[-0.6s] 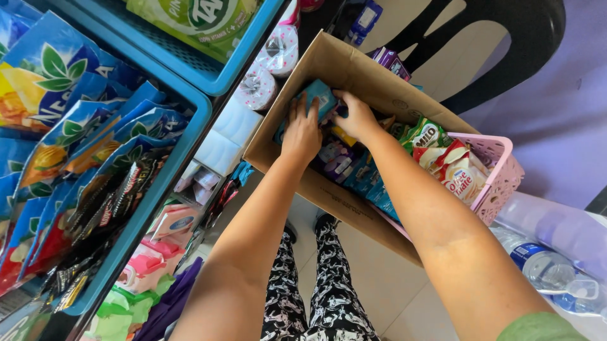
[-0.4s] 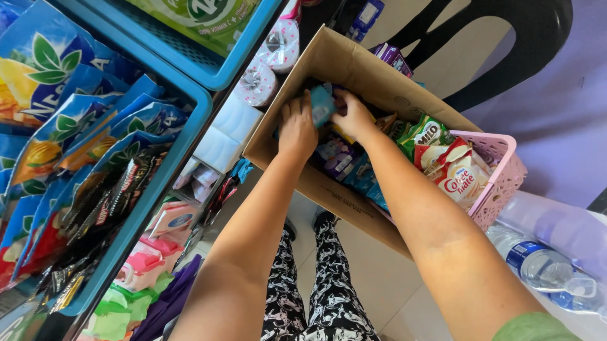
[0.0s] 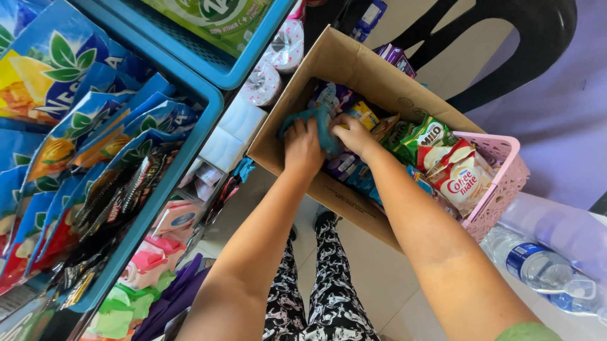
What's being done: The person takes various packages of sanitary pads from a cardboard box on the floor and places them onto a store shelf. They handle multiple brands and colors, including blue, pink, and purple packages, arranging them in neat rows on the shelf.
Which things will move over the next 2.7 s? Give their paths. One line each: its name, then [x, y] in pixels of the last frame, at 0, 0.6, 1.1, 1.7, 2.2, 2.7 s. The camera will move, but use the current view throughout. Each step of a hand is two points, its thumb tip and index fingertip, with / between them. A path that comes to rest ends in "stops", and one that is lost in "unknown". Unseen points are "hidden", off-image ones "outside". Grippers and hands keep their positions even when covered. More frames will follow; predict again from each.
light blue Charmee sanitary pad pack: [322, 129] [334, 155] [347, 188] hidden hidden hidden
left hand: [325, 154]/[314, 121] [336, 183]/[323, 135] [341, 221]/[301, 150] unknown
right hand: [331, 129]/[329, 125] [339, 151]/[347, 142] [395, 201]/[384, 164] unknown

